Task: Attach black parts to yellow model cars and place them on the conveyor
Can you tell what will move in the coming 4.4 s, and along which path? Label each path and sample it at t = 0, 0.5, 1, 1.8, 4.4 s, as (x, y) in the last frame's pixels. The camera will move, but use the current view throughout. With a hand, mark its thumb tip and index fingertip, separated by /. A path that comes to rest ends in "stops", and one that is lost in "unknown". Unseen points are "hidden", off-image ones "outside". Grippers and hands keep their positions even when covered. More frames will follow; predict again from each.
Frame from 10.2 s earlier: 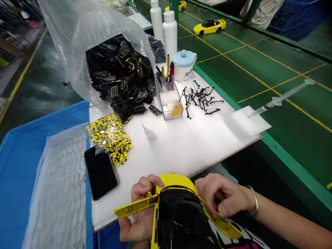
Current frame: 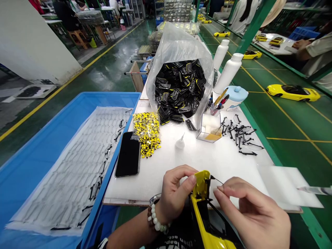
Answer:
yellow model car: (209, 221) (210, 222) (205, 220) (198, 219) (224, 220)
thin black window frame part: (217, 181) (216, 180) (208, 180) (207, 181) hidden
black door panel: (190, 125) (190, 125) (190, 125) (187, 119) (223, 200)
left hand: (195, 176)/(202, 183) (196, 178)/(199, 185) (198, 188)/(193, 187) (194, 189)/(188, 187) (221, 208)/(233, 200)
right hand: (217, 194)/(226, 201) (216, 191)/(224, 202) (209, 192)/(218, 204) (183, 128)/(187, 127) (232, 222)/(226, 206)

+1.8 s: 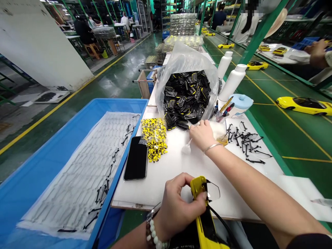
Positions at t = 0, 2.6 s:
yellow model car: (207, 225) (234, 226)
black door panel: (193, 125) (232, 205)
left hand: (202, 194)/(196, 192) (230, 214)/(242, 206)
right hand: (189, 134)/(193, 133) (242, 228)/(236, 211)

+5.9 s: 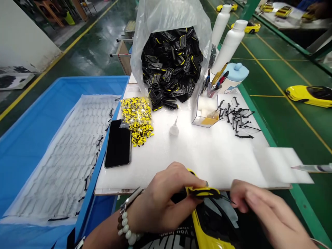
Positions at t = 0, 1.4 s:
left hand: (200, 205)/(209, 185) outside/(215, 243)
right hand: (244, 196)/(241, 213) (222, 203)/(216, 210)

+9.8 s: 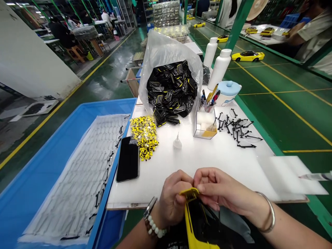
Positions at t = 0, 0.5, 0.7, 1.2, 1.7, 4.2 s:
yellow model car: (201, 227) (201, 218) (200, 219) (203, 223) (203, 223) (198, 218)
small yellow and black side mirror: (198, 190) (199, 202) (197, 201) (196, 202) (200, 203) hidden
left hand: (181, 198)/(196, 199) (196, 232)/(199, 210) (196, 224)/(197, 211) (194, 208)/(188, 216) (196, 213)/(194, 214) (176, 180)/(182, 194)
right hand: (195, 188)/(198, 189) (198, 197)/(203, 202) (195, 199)/(203, 205) (200, 200)/(204, 208) (203, 197)/(200, 203) unknown

